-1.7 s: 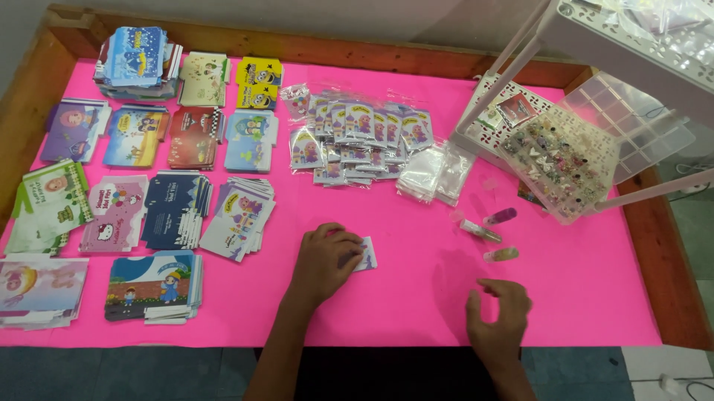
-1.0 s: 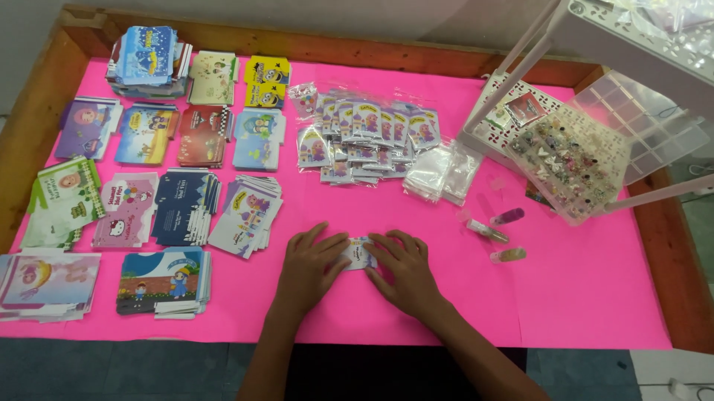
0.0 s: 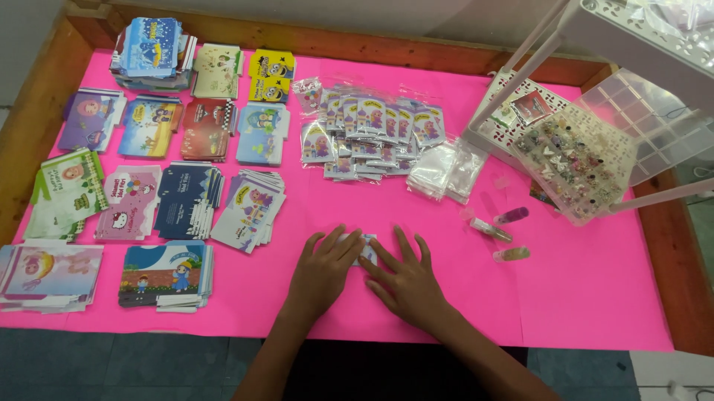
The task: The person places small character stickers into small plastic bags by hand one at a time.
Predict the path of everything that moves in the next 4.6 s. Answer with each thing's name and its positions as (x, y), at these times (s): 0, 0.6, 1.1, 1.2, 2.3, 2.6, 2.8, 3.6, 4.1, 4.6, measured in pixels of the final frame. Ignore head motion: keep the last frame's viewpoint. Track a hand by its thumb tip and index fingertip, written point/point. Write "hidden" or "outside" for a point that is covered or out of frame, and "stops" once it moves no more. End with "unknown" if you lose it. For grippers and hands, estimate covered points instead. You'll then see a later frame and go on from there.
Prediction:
small purple cartoon envelope: (358, 250) (353, 249) (354, 250) (354, 249) (364, 217) (358, 212) (357, 215) (357, 217) (386, 245) (380, 232)
small clear plastic bag: hidden hidden hidden hidden hidden hidden (431, 170) (421, 217) (399, 227) (379, 225)
left hand: (344, 259)/(362, 243) (353, 255)/(356, 232) (344, 257)/(344, 229) (344, 256)/(341, 230) (368, 226)/(365, 232) (356, 220)/(356, 231) (354, 222)/(356, 232) (357, 222)/(357, 231) (384, 250)/(385, 237) (375, 242)/(373, 241)
right hand: (367, 280)/(359, 259) (351, 286)/(357, 242) (353, 287)/(360, 242) (355, 283)/(360, 242) (373, 237)/(375, 240) (386, 225)/(396, 207) (422, 197)/(425, 186) (423, 205)/(419, 204) (399, 211)/(394, 206) (386, 227)/(387, 217)

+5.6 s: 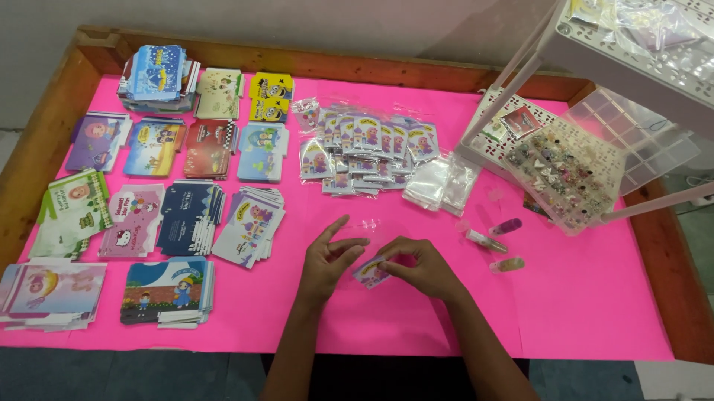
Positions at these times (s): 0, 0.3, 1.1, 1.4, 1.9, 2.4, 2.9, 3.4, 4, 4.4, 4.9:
small purple cartoon envelope: (374, 271) (372, 274) (375, 218) (369, 229) (366, 232) (358, 257) (354, 247) (361, 125) stops
small clear plastic bag: (363, 241) (364, 243) (368, 245) (368, 246) (366, 238) (357, 254) (354, 244) (362, 119) stops
left hand: (362, 251)/(349, 217) (358, 244)/(364, 240) (362, 245)/(366, 239) (363, 244)/(366, 238) (365, 241)/(368, 236) (361, 241)/(365, 235) (345, 234)/(342, 220) (352, 235)/(357, 230) (350, 235)/(356, 233) (301, 229)/(290, 216) (273, 220)/(274, 222)
right hand: (380, 267)/(376, 263) (377, 270)/(375, 266) (386, 212)/(384, 217) (377, 225)/(380, 229) (378, 218)/(379, 202) (364, 249)/(371, 243) (367, 244)/(364, 236) (378, 124)/(377, 120) (371, 223)/(369, 215) (379, 247)/(374, 239) (380, 247)/(376, 238)

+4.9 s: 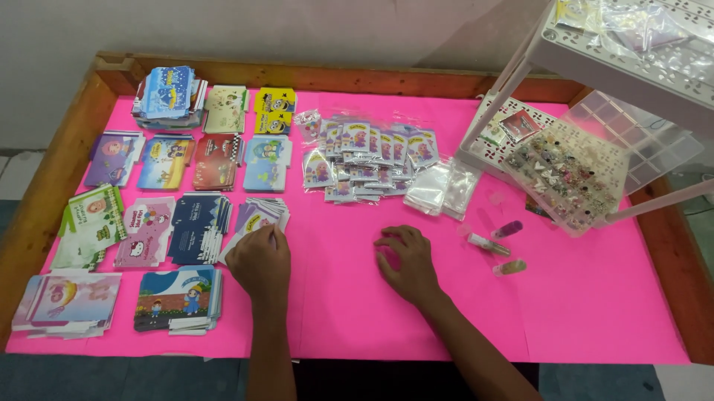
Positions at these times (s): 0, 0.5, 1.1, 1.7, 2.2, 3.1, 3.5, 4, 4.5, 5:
small purple cartoon envelope: (250, 234) (270, 223) (366, 245) (357, 240) stops
left hand: (274, 231)/(275, 232) (283, 223)/(278, 225) (380, 261)/(381, 258) (372, 275)/(363, 261) (359, 272)/(358, 268) (352, 272)/(358, 268) (346, 282)/(351, 271) (372, 284)/(369, 267) (370, 286)/(365, 272) (345, 282)/(341, 283)
right hand: (379, 255)/(376, 246) (381, 253)/(377, 244) (389, 249)/(390, 244) (373, 266)/(366, 262) (368, 268)/(368, 265) (373, 264)/(373, 253) (370, 265)/(371, 254) (370, 265)/(371, 254) (378, 264)/(372, 252) (377, 264)/(372, 252)

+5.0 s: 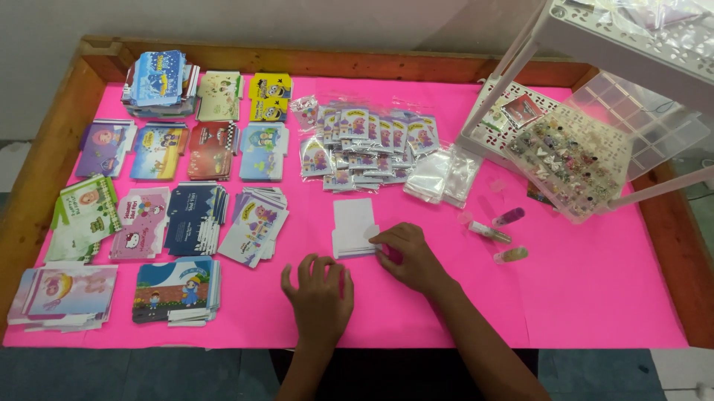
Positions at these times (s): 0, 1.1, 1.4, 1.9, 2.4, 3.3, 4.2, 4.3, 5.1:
small purple cartoon envelope: (355, 227) (365, 238) (366, 233) (372, 235) stops
left hand: (344, 271)/(340, 272) (351, 261)/(352, 259) (364, 269)/(361, 258) (353, 257)/(350, 259) (356, 254)/(349, 253) (364, 252)/(351, 246) (351, 252)/(349, 243) (346, 252)/(349, 244) (347, 243)/(350, 232)
right hand: (377, 253)/(371, 241) (377, 254)/(377, 253) (375, 252)/(373, 252) (370, 259)/(372, 256) (369, 254)/(370, 238) (372, 251)/(372, 238) (372, 250)/(372, 238) (374, 250)/(373, 239) (358, 255)/(368, 240)

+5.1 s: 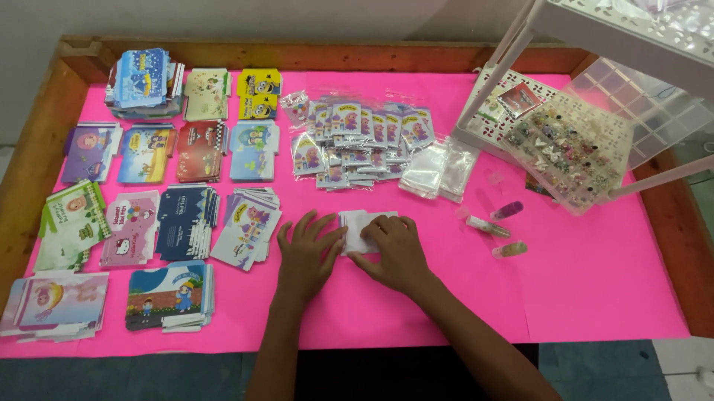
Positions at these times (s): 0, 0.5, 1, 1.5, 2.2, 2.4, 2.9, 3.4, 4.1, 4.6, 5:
small purple cartoon envelope: (368, 232) (367, 233) (366, 232) (366, 232) (367, 232) (366, 231) (367, 233) (364, 237) (360, 240) stops
left hand: (341, 243)/(344, 231) (340, 245)/(346, 229) (338, 246)/(344, 230) (341, 250)/(346, 229) (342, 251)/(348, 230) (345, 253)/(346, 239) (349, 255)/(347, 249) (348, 255)/(346, 248) (347, 254)/(344, 246) (343, 253)/(340, 251) (341, 253)/(340, 253)
right hand: (353, 254)/(363, 238) (356, 250)/(364, 238) (343, 250)/(365, 236) (362, 250)/(364, 237) (371, 253)/(365, 247) (369, 252)/(366, 244) (383, 236)/(387, 223) (378, 238)/(379, 218) (384, 245)/(372, 225) (358, 271)/(356, 255) (360, 268)/(354, 256)

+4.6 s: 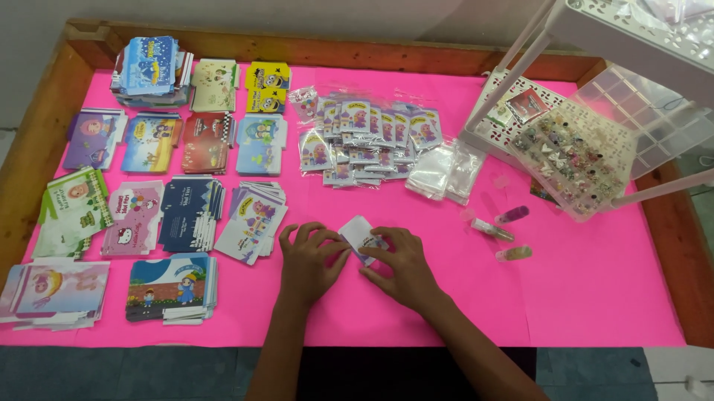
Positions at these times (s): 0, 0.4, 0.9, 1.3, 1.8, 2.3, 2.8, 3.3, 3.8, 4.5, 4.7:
left hand: (349, 251)/(346, 248) (346, 250)/(345, 250) (346, 250)/(345, 251) (347, 251)/(346, 247) (351, 251)/(347, 247) (357, 256)/(348, 245) (354, 253)/(346, 246) (354, 253)/(351, 237) (358, 244)/(366, 229) (361, 258)/(363, 219) (364, 262)/(362, 222)
right hand: (363, 268)/(361, 253) (365, 266)/(359, 254) (364, 266)/(357, 255) (365, 266)/(357, 256) (372, 263)/(364, 252) (372, 257)/(369, 248) (368, 261)/(366, 248) (372, 265)/(366, 248) (371, 271)/(364, 246) (368, 290)/(362, 252) (369, 279)/(369, 247)

